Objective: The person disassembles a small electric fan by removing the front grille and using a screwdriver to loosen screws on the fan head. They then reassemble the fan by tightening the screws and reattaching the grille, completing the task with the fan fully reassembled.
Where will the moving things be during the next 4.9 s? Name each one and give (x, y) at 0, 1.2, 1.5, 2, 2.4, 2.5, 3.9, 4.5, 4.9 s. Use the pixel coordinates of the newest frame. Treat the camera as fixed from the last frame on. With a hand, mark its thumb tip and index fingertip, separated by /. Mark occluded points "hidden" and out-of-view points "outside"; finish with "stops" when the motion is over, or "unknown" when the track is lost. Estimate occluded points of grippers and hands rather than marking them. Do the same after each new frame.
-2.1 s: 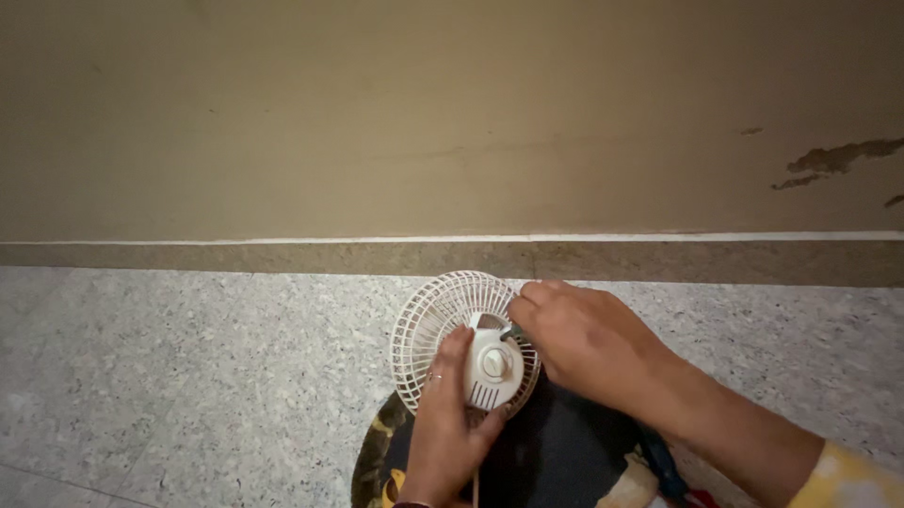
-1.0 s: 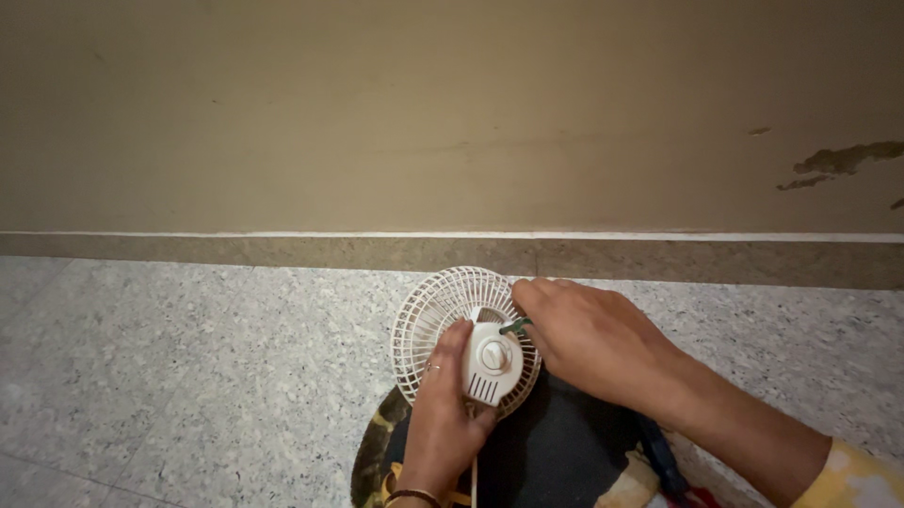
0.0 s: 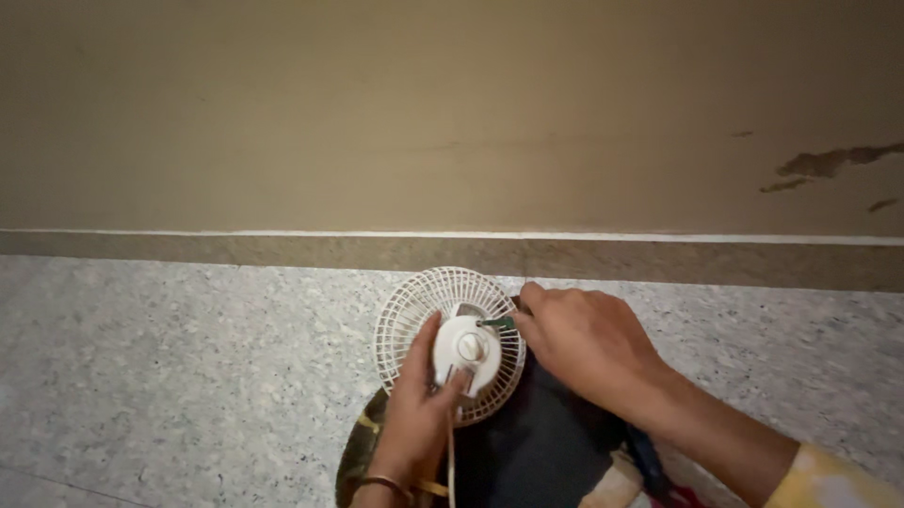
small white fan with yellow clamp: (459, 353) (433, 350) (436, 352) (432, 358) (427, 361) (430, 362) (503, 372) stops
green screwdriver: (507, 323) (490, 383) (474, 402) (453, 453) (455, 453) (452, 457) outside outside hidden
left hand: (472, 363)/(443, 306) (394, 402)/(390, 397) (360, 423)/(392, 434) (348, 411)/(354, 454) (343, 416)/(348, 454) (354, 426)/(357, 460) outside/(408, 490) stops
right hand: (517, 319)/(531, 311) (491, 380)/(497, 365) (472, 399)/(480, 381) (455, 454)/(457, 434) (458, 456)/(460, 437) (455, 456)/(454, 436) outside outside outside

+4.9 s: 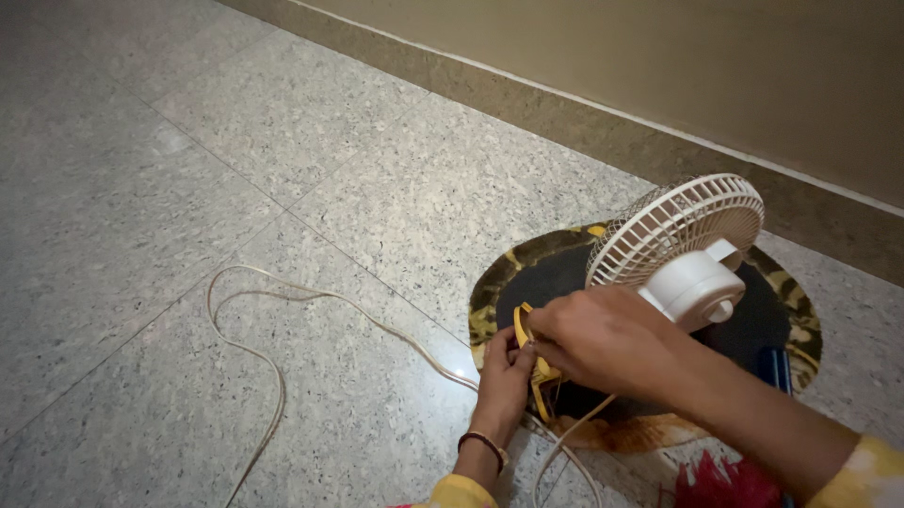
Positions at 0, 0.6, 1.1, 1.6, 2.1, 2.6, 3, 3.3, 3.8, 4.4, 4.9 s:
small white fan with yellow clamp: (672, 274) (669, 273) (672, 274) (669, 271) (669, 276) (697, 311) (698, 315) (706, 321) (676, 279) (678, 276) (680, 272)
green screwdriver: hidden hidden hidden hidden (530, 361) (537, 367) (534, 366) (530, 357) (524, 346) (530, 340) (527, 338)
left hand: (531, 343)/(523, 327) (529, 346)/(523, 333) (531, 350)/(527, 330) (504, 302)/(508, 316) (530, 331)/(504, 352) (537, 356)/(499, 358) (537, 352)/(498, 358) (533, 355)/(485, 356) (522, 348)/(495, 347) (525, 337)/(500, 337) (518, 331)/(501, 332)
right hand: (539, 349)/(550, 336) (539, 345)/(517, 328) (535, 346)/(535, 338) (528, 362)/(524, 349) (578, 379)/(582, 331) (587, 393)/(602, 372) (580, 386)/(595, 362) (574, 377)/(590, 356) (549, 359)/(576, 336) (558, 355)/(578, 333) (559, 352)/(578, 330)

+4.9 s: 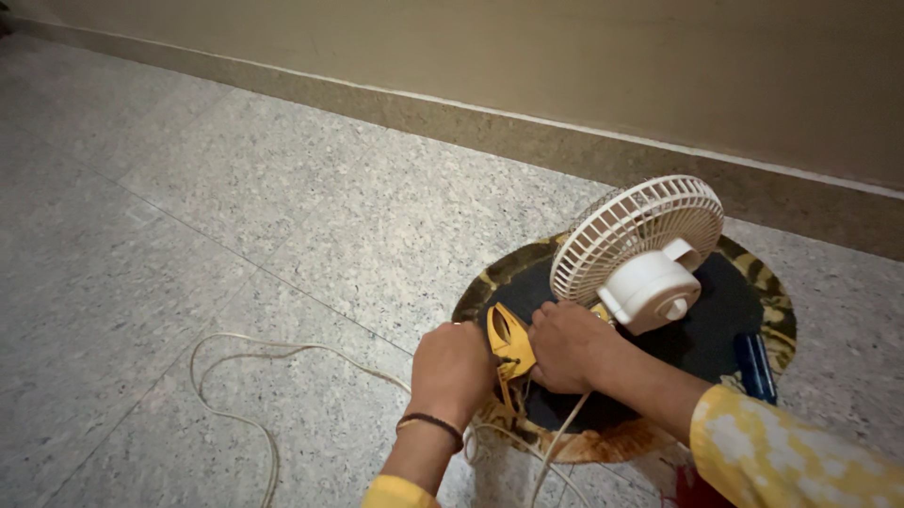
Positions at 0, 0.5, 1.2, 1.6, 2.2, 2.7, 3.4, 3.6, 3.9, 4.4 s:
left hand: (491, 355)/(475, 359) (479, 365)/(475, 365) (476, 369)/(470, 371) (486, 375)/(474, 388) (486, 359)/(480, 369) (490, 355)/(480, 352) (481, 379)/(471, 370) (480, 369)/(469, 368) (492, 365)/(479, 372) (492, 362)/(484, 368)

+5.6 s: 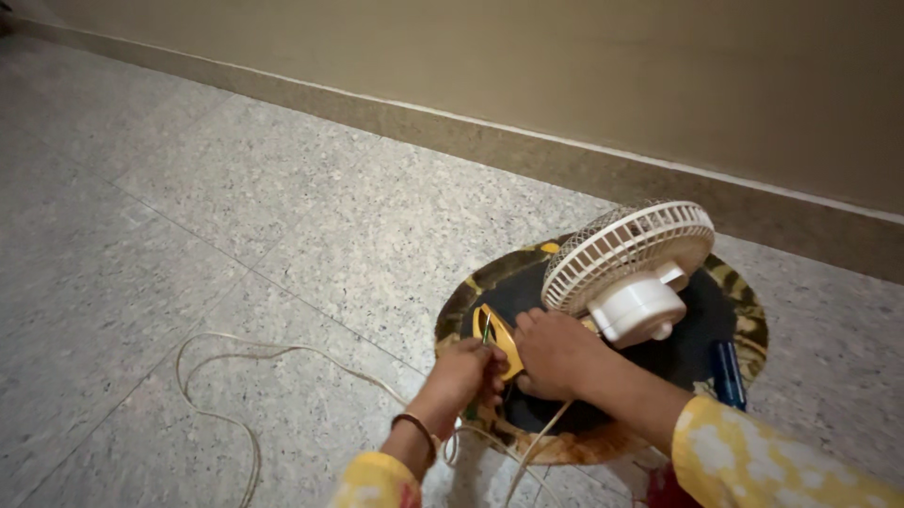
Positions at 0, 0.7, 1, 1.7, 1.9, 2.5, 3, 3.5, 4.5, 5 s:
green screwdriver: (486, 343) (463, 384) (473, 379) (484, 372) (487, 371) (493, 368) hidden hidden hidden hidden
left hand: (486, 351)/(499, 362) (463, 395)/(464, 375) (471, 391)/(472, 374) (481, 372)/(478, 377) (483, 367)/(471, 380) (486, 363)/(469, 374) (483, 372)/(474, 373) (482, 357)/(476, 365) (483, 366)/(470, 370) (475, 364)/(468, 366)

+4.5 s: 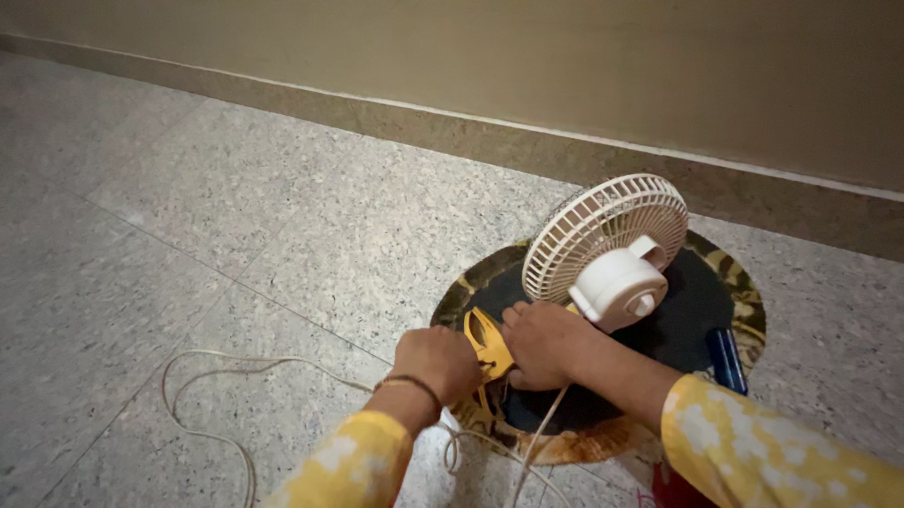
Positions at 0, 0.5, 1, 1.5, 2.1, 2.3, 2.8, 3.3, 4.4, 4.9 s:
small white fan with yellow clamp: (603, 272) (603, 272) (604, 274) (602, 273) (618, 284) (637, 303) (663, 340) (674, 336) (673, 337) (684, 328)
green screwdriver: hidden hidden hidden hidden (472, 353) (479, 356) (492, 347) (496, 294) (617, 234) (686, 207)
left hand: (469, 365)/(457, 370) (461, 363)/(455, 366) (466, 383)/(451, 379) (444, 352)/(430, 361) (492, 361)/(484, 361) (499, 360)/(489, 358) (511, 347)/(491, 368) (493, 293)/(513, 302) (620, 275)/(608, 268) (720, 389)/(697, 283)
right hand: (514, 377)/(523, 341) (515, 377)/(524, 341) (517, 379)/(526, 341) (515, 378)/(524, 343) (521, 384)/(530, 350) (527, 392)/(537, 358) (541, 411)/(550, 367) (534, 373)/(545, 342) (644, 235)/(629, 253) (694, 219)/(690, 229)

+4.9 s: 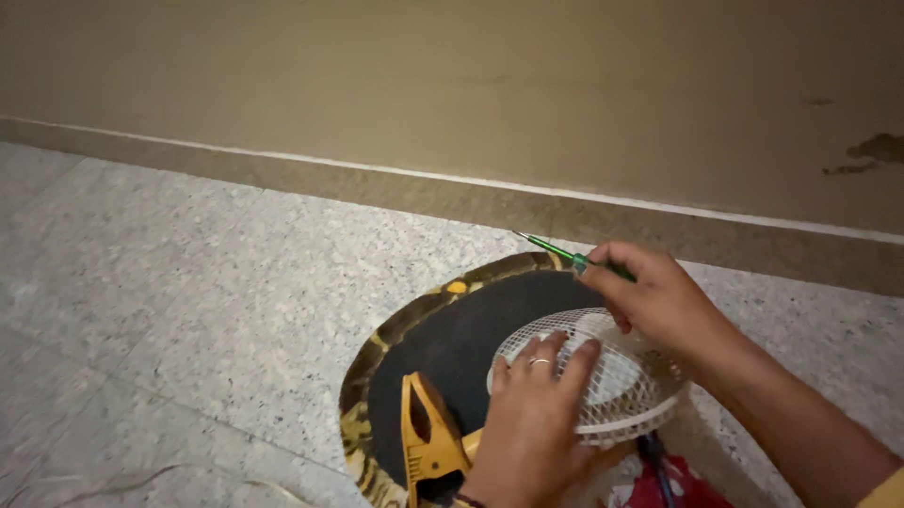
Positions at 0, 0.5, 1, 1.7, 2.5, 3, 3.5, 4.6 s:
small white fan with yellow clamp: (586, 388) (531, 352) (498, 357) (496, 346) (494, 344) (504, 352) (517, 349) (510, 345)
green screwdriver: (576, 260) (634, 208) (599, 270) (579, 304) (577, 299) (571, 302) (570, 301) (552, 325)
left hand: (625, 449)/(593, 340) (497, 355)/(467, 304) (455, 350)/(443, 330) (505, 353)/(420, 286) (500, 345)/(424, 296) (519, 374)/(461, 322) (536, 369)/(509, 304) (553, 371)/(504, 308)
right hand: (584, 273)/(583, 281) (651, 223)/(628, 238) (603, 279)/(605, 275) (580, 314)/(577, 296) (579, 307)/(573, 288) (568, 305)/(572, 276) (560, 316)/(560, 298) (540, 348)/(525, 334)

